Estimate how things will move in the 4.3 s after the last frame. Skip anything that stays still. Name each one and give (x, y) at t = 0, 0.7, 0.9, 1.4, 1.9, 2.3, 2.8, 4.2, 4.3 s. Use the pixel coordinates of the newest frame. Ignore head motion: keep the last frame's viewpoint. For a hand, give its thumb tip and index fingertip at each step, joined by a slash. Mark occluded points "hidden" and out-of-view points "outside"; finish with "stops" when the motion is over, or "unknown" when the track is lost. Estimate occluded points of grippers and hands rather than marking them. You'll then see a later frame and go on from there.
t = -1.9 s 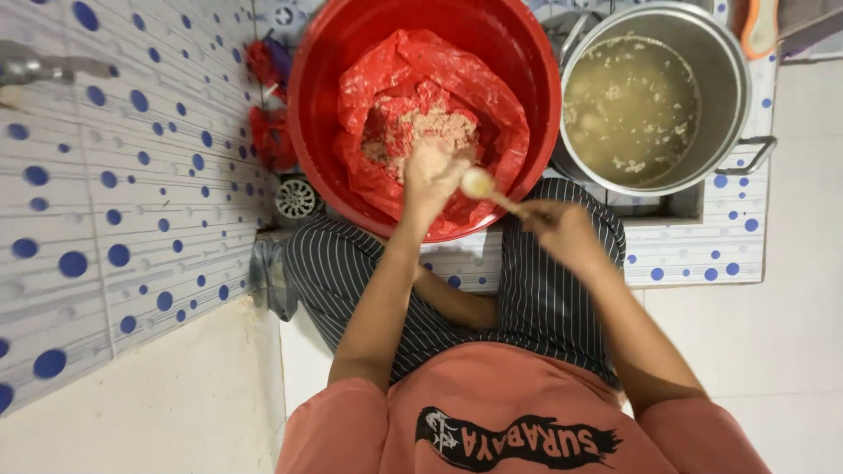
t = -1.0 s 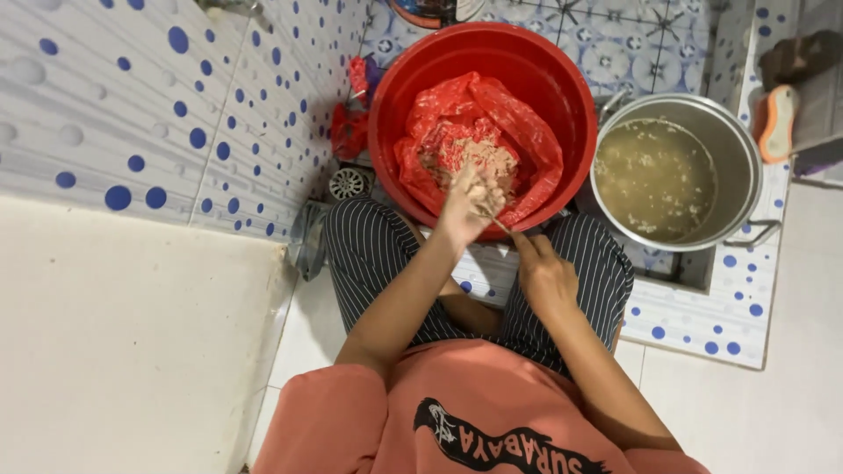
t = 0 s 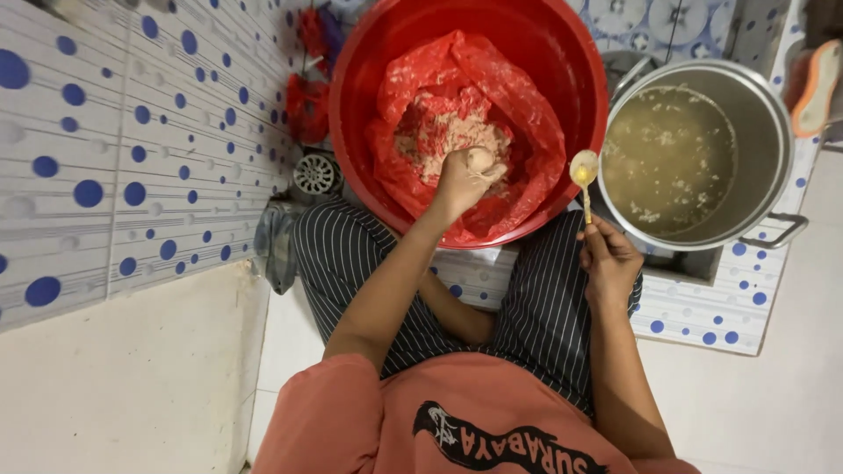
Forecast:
small yellow spoon: (585, 188) (561, 184) (560, 183) (557, 181) (520, 162) (489, 152) (550, 158) (590, 156) (587, 155)
pale raw meatball: (479, 159) (472, 162) (471, 162) (468, 161) (467, 159) (464, 156) (540, 140) hidden hidden
left hand: (505, 168)/(493, 162) (498, 173)/(485, 171) (493, 159)/(490, 161) (495, 168)/(477, 173) (499, 179)/(485, 160) (479, 172)/(475, 171) (463, 179)/(454, 154) (489, 168)/(506, 145) (497, 164)/(504, 151)
right hand: (590, 225)/(591, 215) (571, 221)/(571, 212) (569, 221)/(570, 211) (567, 219)/(568, 209) (546, 199)/(540, 188) (522, 195)/(513, 184) (571, 198)/(568, 191) (586, 197)/(586, 187) (585, 196)/(585, 185)

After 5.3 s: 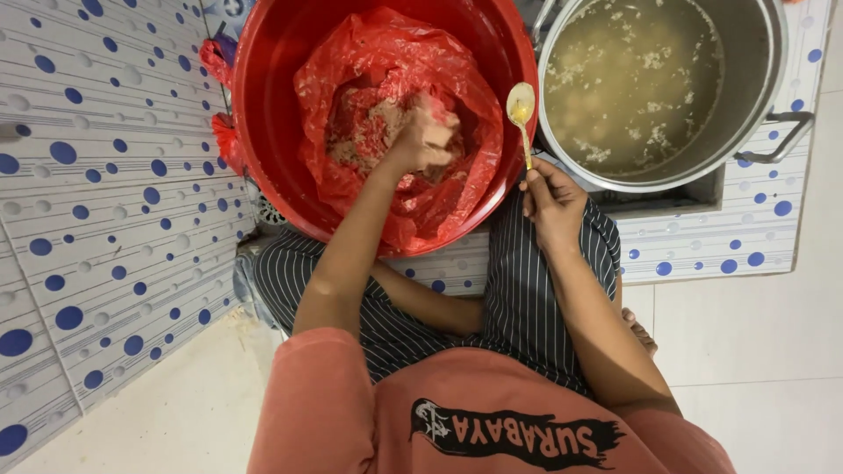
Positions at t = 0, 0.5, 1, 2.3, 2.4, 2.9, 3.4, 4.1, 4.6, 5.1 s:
small yellow spoon: (523, 124) (520, 124) (520, 125) (530, 127) (530, 131) (539, 151) (544, 158) (531, 139) (525, 136) (520, 134)
pile of pale meat paste: (408, 134) (415, 134) (399, 138) (408, 156) (406, 171) (388, 235) (410, 209) (402, 179) (378, 167) (349, 170)
left hand: (450, 165)/(436, 110) (422, 157)/(406, 118) (451, 121)/(446, 112) (401, 161)/(384, 110) (400, 163)/(382, 127) (346, 215)/(330, 175) (398, 207)/(405, 203) (426, 158)/(409, 157) (422, 149)/(418, 143) (393, 141)/(390, 162)
right hand: (532, 171)/(529, 158) (531, 170)/(529, 158) (531, 171)/(529, 157) (535, 175)/(533, 161) (536, 177)/(534, 162) (544, 197)/(543, 181) (549, 202)/(547, 187) (538, 187)/(538, 173) (530, 184)/(531, 168) (527, 183)/(527, 167)

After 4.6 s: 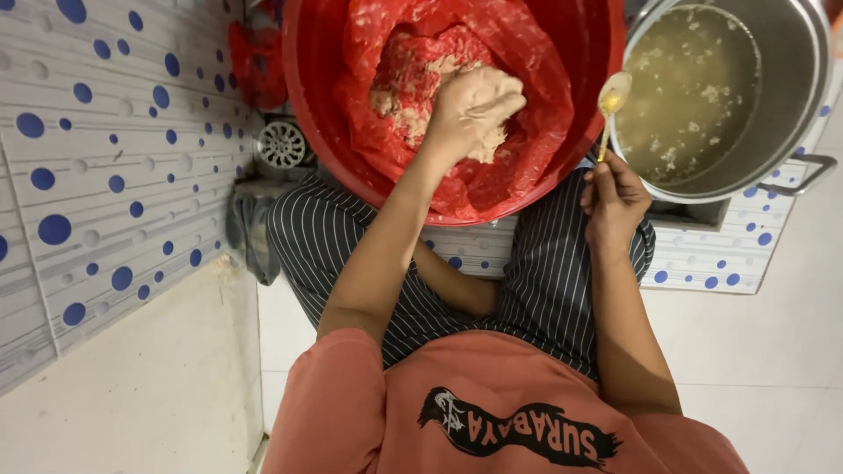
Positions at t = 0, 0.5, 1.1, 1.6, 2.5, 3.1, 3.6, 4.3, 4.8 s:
small yellow spoon: (609, 113) (603, 110) (607, 100) (532, 86) (574, 113) (655, 105) (645, 119) (656, 135) (702, 109)
pile of pale meat paste: (464, 111) (439, 105) (409, 102) (409, 102) (438, 98) (455, 103) (460, 106) (462, 112) (456, 103)
pale raw meatball: hidden hidden (477, 83) (476, 92) (561, 89) hidden hidden hidden hidden
left hand: (518, 100)/(514, 93) (501, 82)/(485, 106) (518, 98)/(485, 102) (516, 110)/(504, 93) (487, 100)/(474, 105) (428, 133)/(429, 115) (469, 81)/(466, 78) (482, 95)/(472, 86) (485, 83)/(474, 68)
right hand: (601, 164)/(602, 148) (597, 162)/(599, 147) (607, 156)/(610, 143) (577, 141)/(565, 119) (602, 158)/(598, 147) (675, 131)/(665, 118) (672, 142)/(659, 129) (682, 160)/(667, 155) (721, 157)/(710, 140)

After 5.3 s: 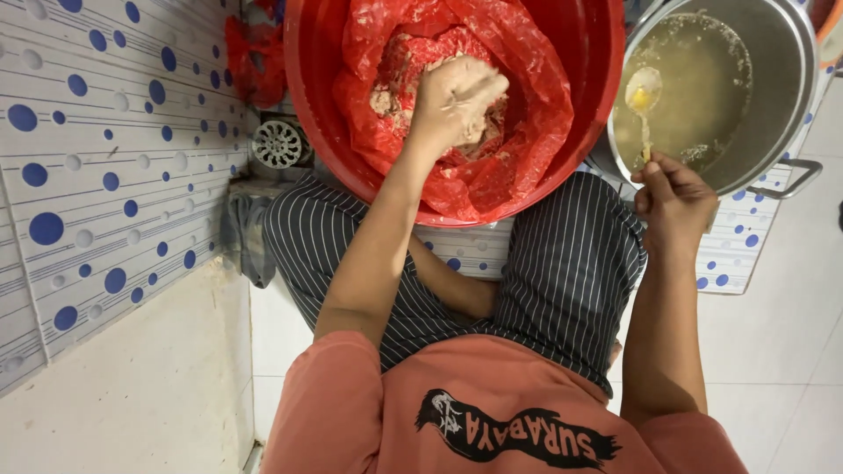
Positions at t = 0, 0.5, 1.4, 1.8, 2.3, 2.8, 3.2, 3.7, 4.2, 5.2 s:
small yellow spoon: (644, 113) (612, 99) (508, 110) (606, 121) (673, 97) (581, 130) (579, 127) (577, 126) (576, 126) (531, 90)
pile of pale meat paste: (458, 105) (414, 103) (414, 103) (439, 99) (454, 98) (471, 104) (468, 106) (431, 102) stops
pale raw meatball: hidden (477, 82) (486, 95) (594, 93) hidden hidden hidden hidden hidden hidden
left hand: (501, 82)/(496, 81) (514, 99)/(477, 109) (498, 113)/(498, 101) (461, 114)/(465, 100) (434, 130)/(428, 120) (501, 86)/(496, 80) (510, 82)/(503, 85) (518, 105)/(504, 106) (524, 107)/(518, 93) (513, 108)/(506, 109)
right hand: (650, 162)/(650, 153) (627, 154)/(627, 140) (544, 157)/(535, 137) (623, 166)/(621, 154) (674, 148)/(672, 136) (586, 181)/(586, 168) (583, 175)/(581, 162) (581, 174)/(580, 159) (579, 172)/(578, 159) (576, 152)/(563, 128)

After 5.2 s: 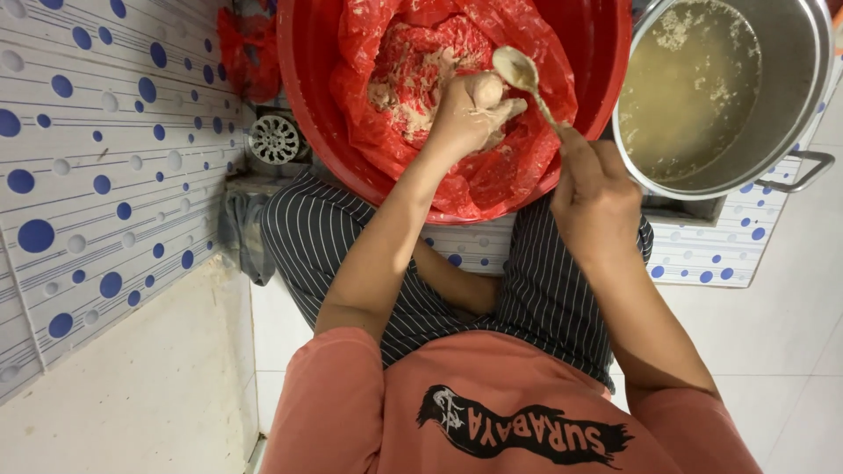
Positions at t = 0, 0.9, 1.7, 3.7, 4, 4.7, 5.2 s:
small yellow spoon: (532, 88) (656, 115) (512, 174) hidden outside (614, 79) (587, 100)
pile of pale meat paste: (421, 97) (437, 91) (439, 117) stops
pale raw meatball: (487, 90) (635, 108) hidden hidden hidden hidden hidden
pale raw meatball: hidden hidden hidden (402, 126) (428, 119) (512, 97) (516, 95)
left hand: (514, 105)/(506, 106) (497, 101)/(482, 111) (517, 129)/(509, 120) (442, 130)/(420, 134) (449, 120)/(435, 106) (567, 99)/(546, 75) (557, 96)/(536, 102)
right hand: (578, 153)/(565, 128) (668, 153)/(662, 141) (543, 201)/(535, 191) unknown

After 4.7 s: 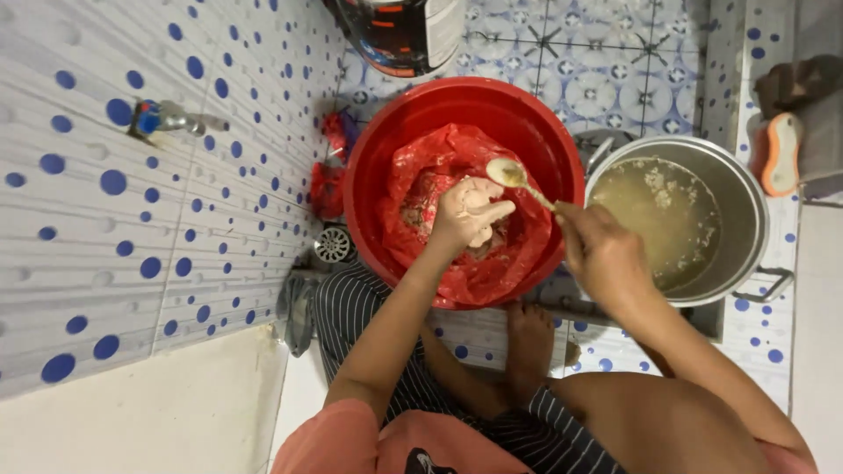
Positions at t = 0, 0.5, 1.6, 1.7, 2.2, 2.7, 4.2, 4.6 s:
small yellow spoon: (523, 184) (515, 199) (634, 198) (585, 211) (529, 256) (540, 248) (550, 231) (518, 218)
pile of pale meat paste: (441, 215) (441, 215) (465, 221) (467, 222) (454, 214) stops
pale raw meatball: hidden hidden hidden hidden hidden (468, 218) hidden (485, 232)
left hand: (508, 200)/(496, 187) (513, 203)/(500, 207) (506, 214)/(486, 218) (506, 209)/(492, 215) (527, 240)/(528, 239) (493, 215)/(479, 227) (486, 217)/(484, 236) (512, 244)/(500, 234)
right hand: (559, 222)/(553, 213) (559, 236)/(548, 224) (649, 228)/(651, 223) (614, 244)/(613, 235) (551, 273)/(547, 270) (569, 271)/(563, 263) (577, 256)/(575, 250) (559, 251)/(548, 242)

